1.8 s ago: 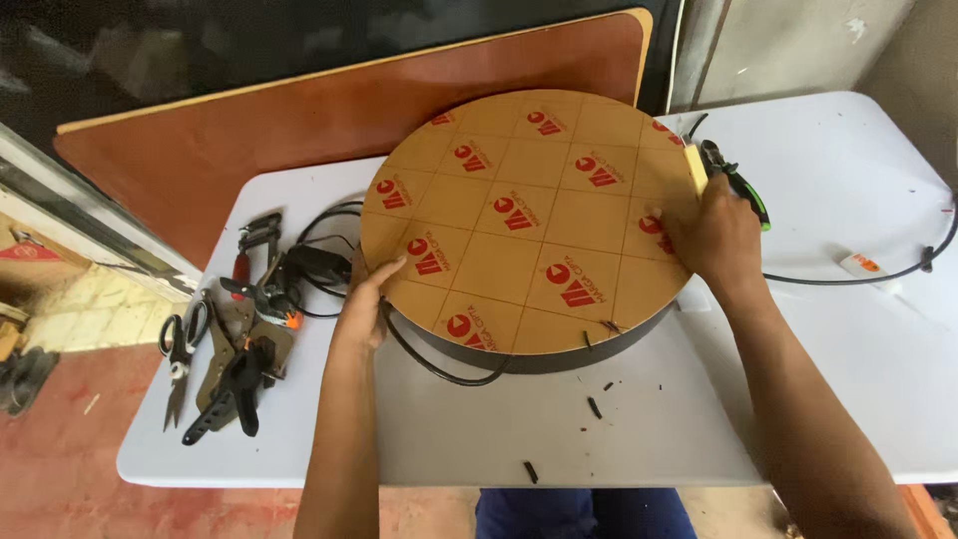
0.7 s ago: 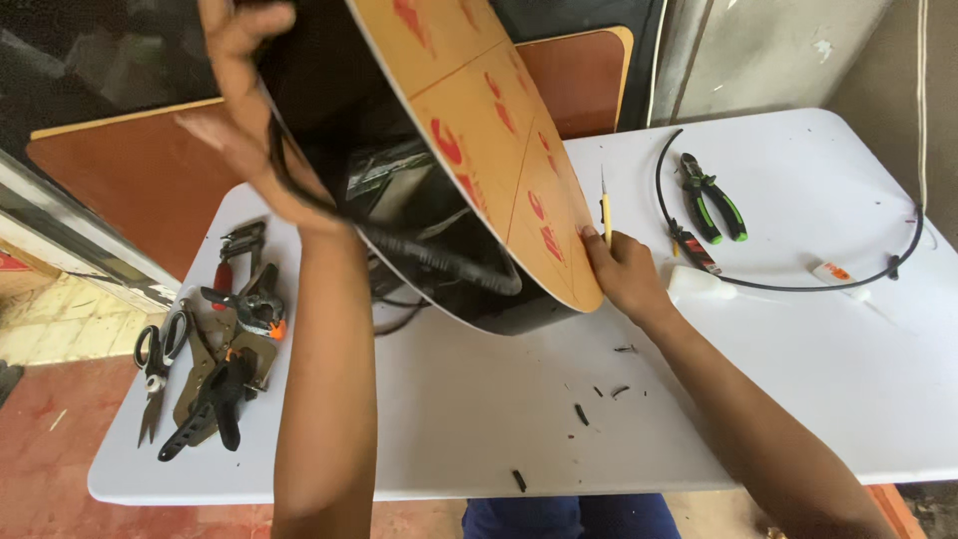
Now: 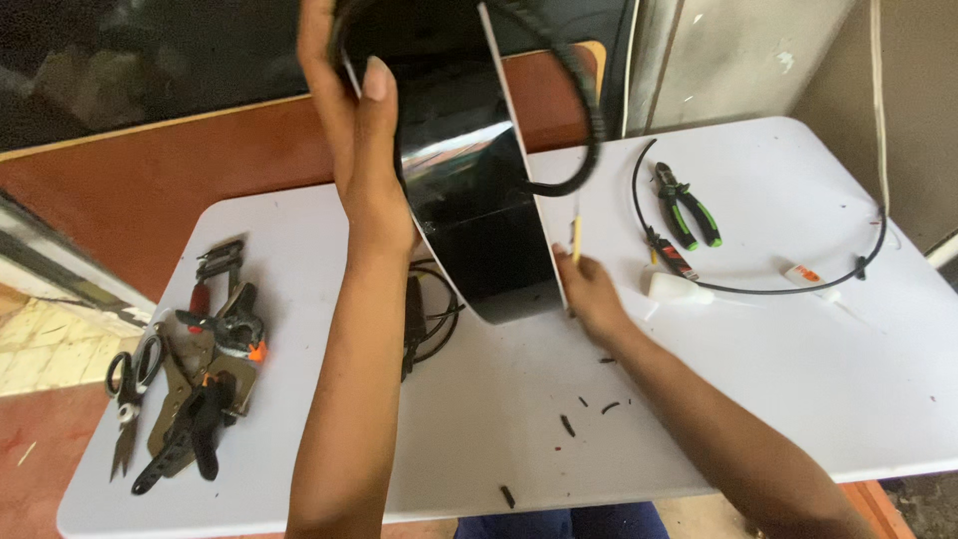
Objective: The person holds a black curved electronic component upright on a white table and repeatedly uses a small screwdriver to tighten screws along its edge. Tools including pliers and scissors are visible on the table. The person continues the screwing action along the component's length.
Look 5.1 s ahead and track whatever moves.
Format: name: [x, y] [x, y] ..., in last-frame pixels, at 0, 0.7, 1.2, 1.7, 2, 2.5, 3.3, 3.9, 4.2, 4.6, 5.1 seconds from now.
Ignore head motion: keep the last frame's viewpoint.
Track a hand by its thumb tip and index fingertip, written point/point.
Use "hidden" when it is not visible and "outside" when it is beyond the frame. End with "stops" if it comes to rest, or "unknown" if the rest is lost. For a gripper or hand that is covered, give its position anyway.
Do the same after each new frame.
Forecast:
round black light box with paper-covered face and cable: [461, 150] [502, 152] [493, 133] [496, 123] [497, 120] [496, 125] [494, 119] [494, 116] [495, 117] [495, 111] [488, 97]
yellow and black utility knife: [576, 243] [563, 311] [562, 283] [561, 252] [582, 215] [642, 165] [609, 200] [606, 209] [603, 223] stops
left hand: [374, 74]/outside [449, 162]/[370, 69] [444, 195]/[374, 114] [463, 194]/[463, 147] [527, 197]/[495, 137] stops
right hand: [557, 247]/[559, 281] [533, 286]/[543, 271] [543, 256]/[534, 286] [556, 259]/[562, 282] [570, 229]/[565, 249] [646, 164]/[618, 178] [570, 201]/[613, 196] [568, 213]/[613, 212] [572, 226]/[612, 220] [573, 231]/[613, 224] [573, 222]/[604, 222]

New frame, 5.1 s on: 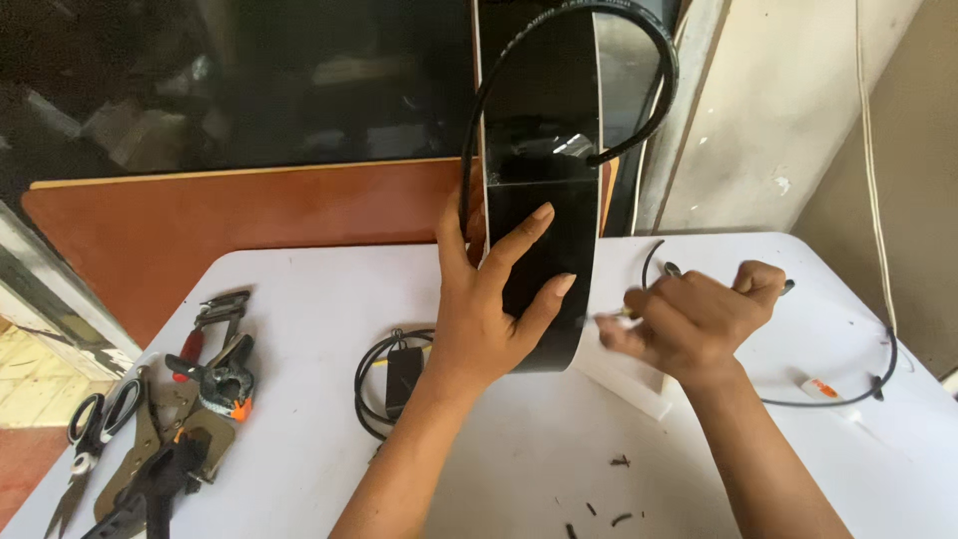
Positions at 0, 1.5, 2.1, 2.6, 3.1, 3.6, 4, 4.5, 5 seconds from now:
round black light box with paper-covered face and cable: [540, 180] [547, 211] [547, 215] [546, 211] [548, 213] [552, 209] [554, 207] [564, 206] [549, 216]
yellow and black utility knife: [644, 310] [642, 329] [630, 329] [631, 328] [632, 337] [630, 335] [634, 335] [637, 335] [645, 291]
left hand: [564, 275]/[544, 213] [572, 275]/[547, 214] [569, 273]/[547, 212] [572, 279]/[546, 212] [574, 280]/[548, 215] [576, 285]/[551, 210] [564, 308]/[535, 252] [555, 327]/[537, 268] [549, 249]/[514, 177]
right hand: [608, 307]/[637, 311] [601, 320]/[643, 331] [594, 324]/[633, 331] [597, 320]/[629, 329] [593, 333]/[632, 342] [588, 335]/[621, 336] [591, 338]/[615, 335] [642, 354]/[617, 354] [662, 299]/[648, 326]

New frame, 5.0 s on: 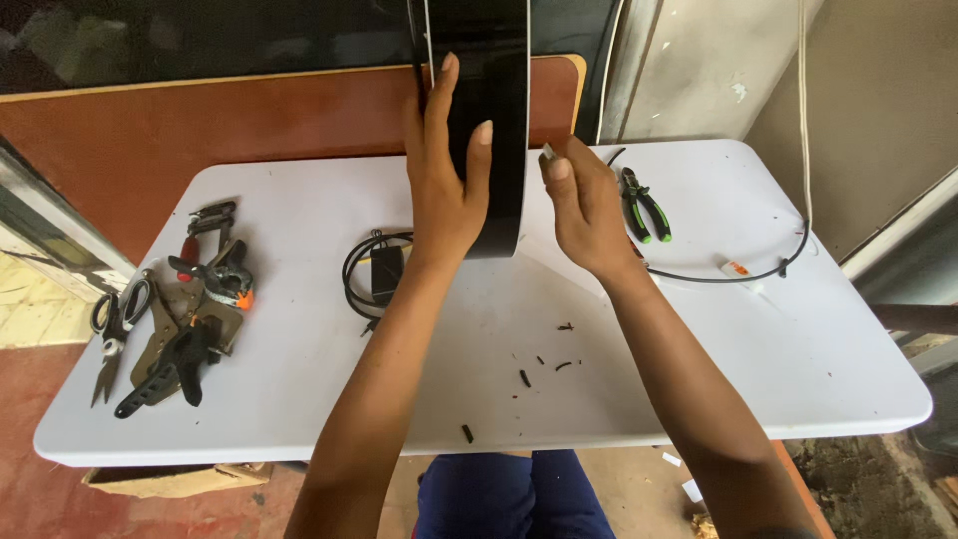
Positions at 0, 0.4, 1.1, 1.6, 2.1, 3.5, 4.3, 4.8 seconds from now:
round black light box with paper-covered face and cable: [479, 97] [475, 87] [473, 70] [470, 59] stops
yellow and black utility knife: [552, 157] [586, 143] [594, 140] [587, 145] [583, 142] [584, 141] [578, 138] [582, 153]
right hand: [559, 159]/[559, 189] [548, 121]/[541, 151] [542, 112]/[565, 129] [543, 119]/[568, 142] [541, 120]/[566, 136] [536, 109]/[559, 131] [531, 110]/[555, 128] [538, 124]/[561, 143]

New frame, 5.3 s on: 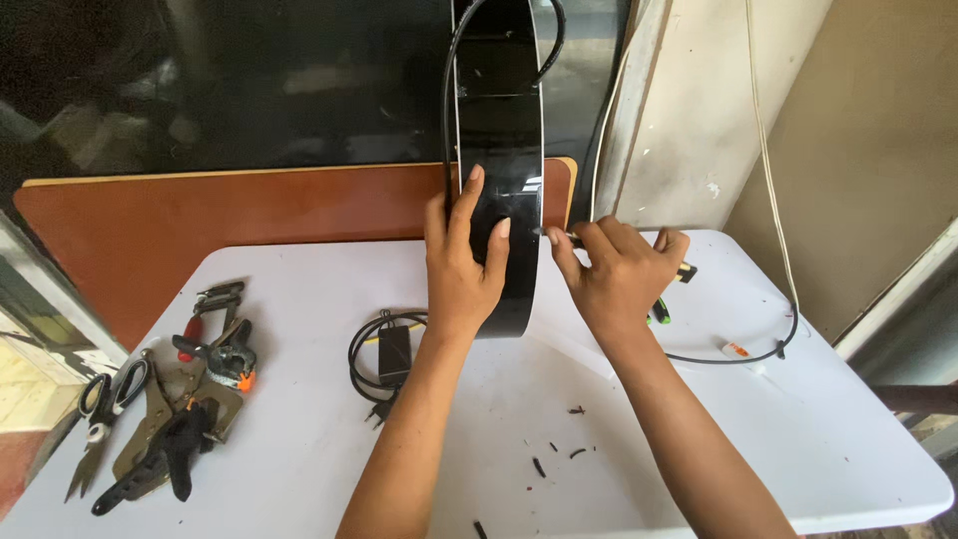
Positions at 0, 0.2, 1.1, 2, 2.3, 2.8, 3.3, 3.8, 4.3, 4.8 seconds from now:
yellow and black utility knife: [596, 247] [598, 243] [603, 242] [602, 245] [601, 249] [603, 254] [601, 280] [600, 298] [597, 292] [599, 288]
right hand: [556, 223]/[576, 239] [556, 221]/[578, 236] [564, 213]/[582, 230] [564, 217]/[586, 236] [567, 223]/[587, 239] [567, 231]/[586, 246] [560, 260]/[580, 275] [556, 276]/[577, 290] [549, 282]/[575, 285] [558, 270]/[577, 280]

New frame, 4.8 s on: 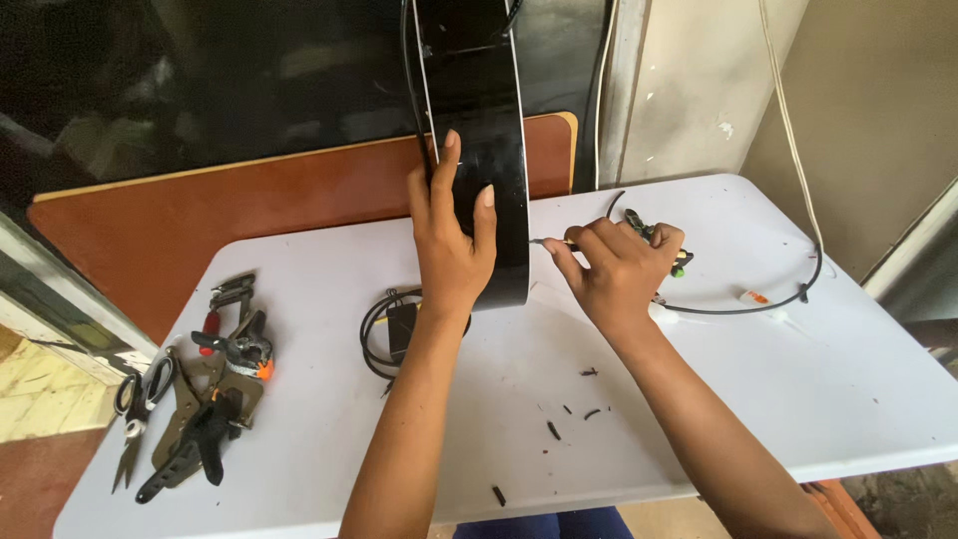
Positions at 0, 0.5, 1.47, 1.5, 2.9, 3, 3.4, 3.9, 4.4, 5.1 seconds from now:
yellow and black utility knife: [593, 249] [589, 271] [552, 268] [553, 268] [583, 222] [580, 224] [576, 212] [599, 209] [593, 230] [597, 226]
left hand: [483, 186]/[452, 131] [481, 186]/[451, 133] [473, 261]/[438, 208] [472, 264]/[438, 212] [469, 163]/[439, 109] [470, 156]/[437, 102] [500, 173]/[412, 107] [492, 178]/[412, 116] stops
right hand: [548, 234]/[569, 243] [544, 266]/[569, 271] [510, 279]/[543, 279] [510, 279]/[544, 276] [578, 217]/[563, 230] [560, 219]/[559, 218] [541, 193]/[542, 201] [542, 188]/[556, 220] [535, 212]/[548, 236] [540, 206]/[554, 233]

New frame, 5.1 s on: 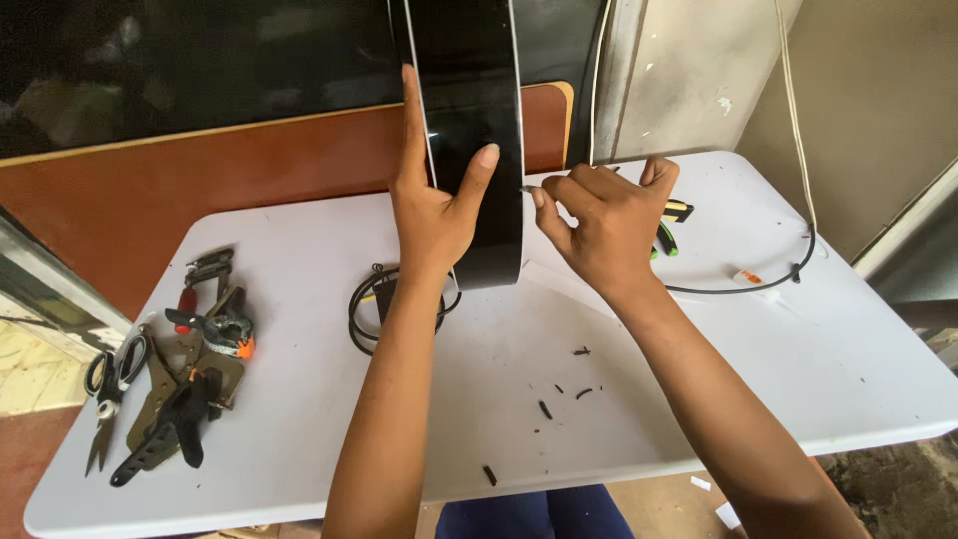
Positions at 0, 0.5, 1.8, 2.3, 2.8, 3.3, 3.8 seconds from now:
yellow and black utility knife: [602, 199] [600, 211] [599, 232] [591, 241] [600, 245] [598, 237] [594, 249]
right hand: [543, 177]/[556, 206] [543, 190]/[553, 213] [536, 218]/[555, 238] [537, 227]/[547, 240] [542, 233]/[552, 248] [540, 222]/[552, 240] [537, 240]/[550, 251]

